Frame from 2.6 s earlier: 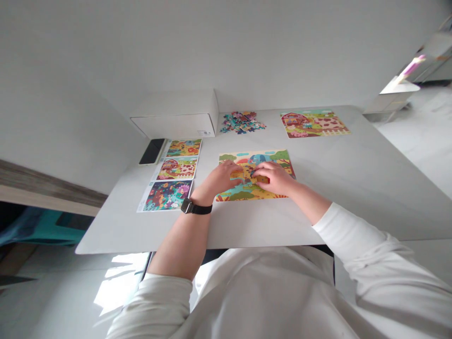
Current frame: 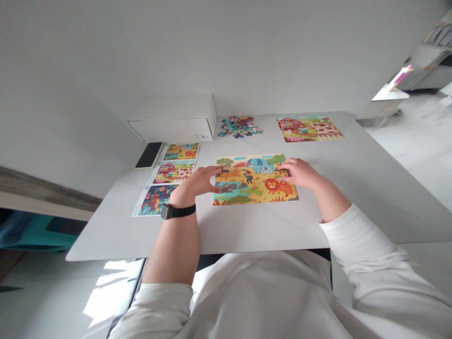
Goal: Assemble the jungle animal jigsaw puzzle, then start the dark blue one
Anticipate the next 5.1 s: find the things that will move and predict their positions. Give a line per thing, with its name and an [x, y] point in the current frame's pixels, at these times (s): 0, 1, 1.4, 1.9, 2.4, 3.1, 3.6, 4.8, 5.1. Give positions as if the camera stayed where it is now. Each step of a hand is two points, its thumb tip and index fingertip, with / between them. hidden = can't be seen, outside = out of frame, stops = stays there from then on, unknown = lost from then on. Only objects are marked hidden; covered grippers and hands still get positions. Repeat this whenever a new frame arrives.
jungle animal jigsaw puzzle: [254, 179] [266, 180] [292, 178] [321, 169] [318, 162] [317, 155] [326, 153] stops
left hand: [220, 190]/[222, 172] [231, 191]/[232, 173] [261, 190]/[261, 173] [294, 177]/[292, 163] [300, 172]/[293, 158] [297, 168]/[293, 153] [270, 158]/[267, 148] [239, 119]/[236, 118] [240, 124]/[238, 123]
right hand: [278, 179]/[276, 170] [282, 189]/[279, 174] [309, 182]/[307, 172] [331, 170]/[335, 164] [330, 163]/[334, 156] [327, 157]/[330, 152] [325, 132]/[322, 129] [240, 126]/[240, 120] [241, 130]/[241, 124]

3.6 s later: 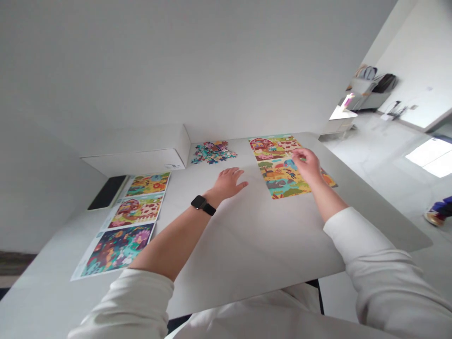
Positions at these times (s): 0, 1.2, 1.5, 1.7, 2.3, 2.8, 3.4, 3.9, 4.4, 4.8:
pile of dark blue puzzle pieces: [213, 152] [215, 157] [216, 158] [216, 162] [217, 167] [219, 171] [216, 172] [216, 174] [206, 179] [206, 179]
left hand: [246, 183]/[243, 172] [214, 145]/[211, 144] [215, 150]/[214, 148] [216, 155]/[215, 153] [211, 149]/[211, 147] [215, 157]/[218, 158] [216, 171]/[210, 161] [220, 189]/[215, 168] [246, 207]/[247, 180] [301, 257]/[331, 254]
right hand: [293, 155]/[290, 151] [216, 151]/[216, 145] [217, 155]/[217, 149] [218, 160]/[217, 154] [219, 154]/[218, 149] [215, 165]/[215, 160] [228, 185]/[228, 167] [229, 184]/[226, 169] [233, 167]/[234, 156] [231, 164]/[233, 153]

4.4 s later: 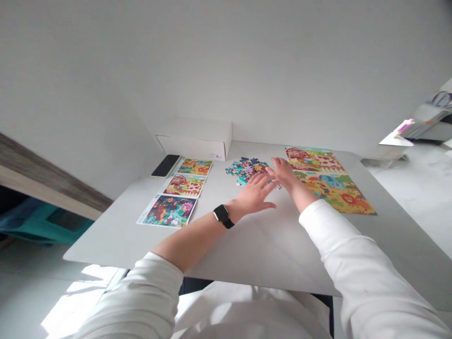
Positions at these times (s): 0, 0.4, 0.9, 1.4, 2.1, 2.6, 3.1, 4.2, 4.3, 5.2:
teal and white puzzle piece: hidden hidden hidden [277, 184] [279, 183] [285, 180] [274, 180] [257, 189] [257, 189] [256, 193]
left hand: [276, 207]/[282, 183] [330, 265]/[363, 272] [259, 200]/[261, 191] [238, 186]/[242, 177] [235, 181]/[233, 172] [236, 183]/[237, 175] [250, 189]/[250, 187] [254, 188]/[248, 192] stops
right hand: [267, 168]/[270, 159] [266, 165]/[270, 156] [284, 174]/[280, 170] [282, 185]/[278, 183] [277, 186]/[277, 178] [288, 181]/[286, 174] [275, 184]/[278, 182] [263, 191]/[265, 187] [263, 192]/[265, 187] [261, 202]/[257, 193]

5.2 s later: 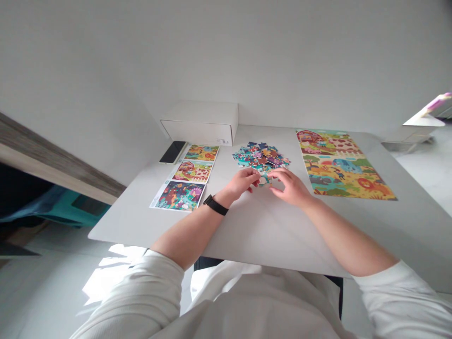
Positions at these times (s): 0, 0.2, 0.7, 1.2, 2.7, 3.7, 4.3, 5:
teal and white puzzle piece: [264, 179] [268, 177] [276, 194] [272, 196] [272, 212] stops
left hand: [265, 174]/[258, 180] [264, 175]/[262, 176] [270, 205]/[268, 185] [264, 204]/[268, 192] [255, 190]/[257, 185] [259, 171]/[254, 153] [259, 162]/[258, 150] [243, 166]/[241, 155]
right hand: [271, 187]/[266, 178] [275, 187]/[271, 175] [281, 201]/[280, 187] [278, 205]/[275, 192] [276, 218]/[273, 214] [269, 174]/[274, 162] [269, 165]/[272, 154] [289, 161]/[287, 152]

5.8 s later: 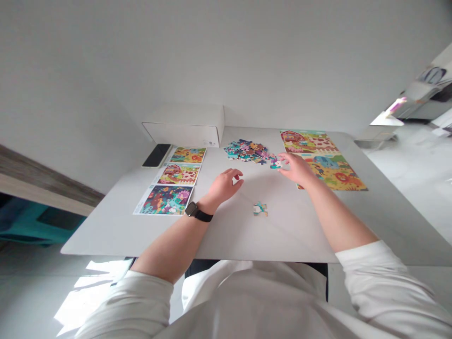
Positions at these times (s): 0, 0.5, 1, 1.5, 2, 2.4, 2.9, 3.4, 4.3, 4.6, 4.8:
purple and teal puzzle piece: [276, 164] [261, 179] [256, 183] [256, 181] [255, 183] [249, 185] [248, 206] stops
left hand: [240, 181]/[242, 177] [247, 187]/[248, 176] [249, 190]/[252, 179] [250, 189]/[251, 178] [252, 191]/[254, 177] [246, 191]/[251, 180] [245, 210]/[252, 206] [244, 214]/[250, 210] [245, 212]/[252, 209] [246, 211]/[252, 209] [246, 205]/[249, 201]
right hand: [279, 170]/[276, 156] [265, 185]/[261, 172] [261, 190]/[255, 175] [262, 188]/[256, 175] [261, 190]/[256, 177] [265, 189]/[259, 178] [262, 201]/[260, 198] [262, 205]/[259, 201] stops

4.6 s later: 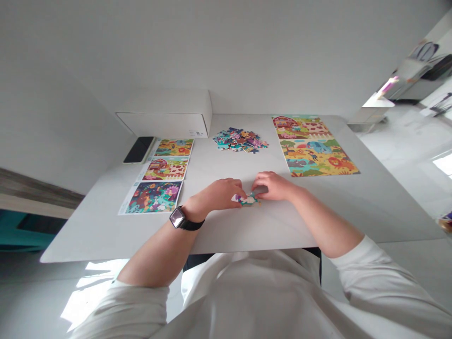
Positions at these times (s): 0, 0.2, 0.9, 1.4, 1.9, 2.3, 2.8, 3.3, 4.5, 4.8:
teal and orange puzzle piece: hidden hidden hidden hidden hidden [252, 149] [253, 148] [255, 150] [247, 179] [247, 178]
left hand: [240, 203]/[246, 200] [239, 197]/[242, 193] [232, 175]/[232, 173] [228, 176]/[228, 174] [232, 180]/[232, 179] [232, 179]/[233, 179] [232, 180]/[232, 180] [231, 180]/[232, 180] [241, 188]/[243, 176] [240, 186]/[241, 176]
right hand: [256, 196]/[252, 193] [256, 195]/[252, 193] [260, 181]/[258, 182] [271, 161]/[270, 160] [248, 152]/[250, 148] [249, 152]/[251, 148] [250, 151]/[252, 146] [252, 154]/[251, 146] [254, 185]/[245, 167] [253, 186]/[245, 168]

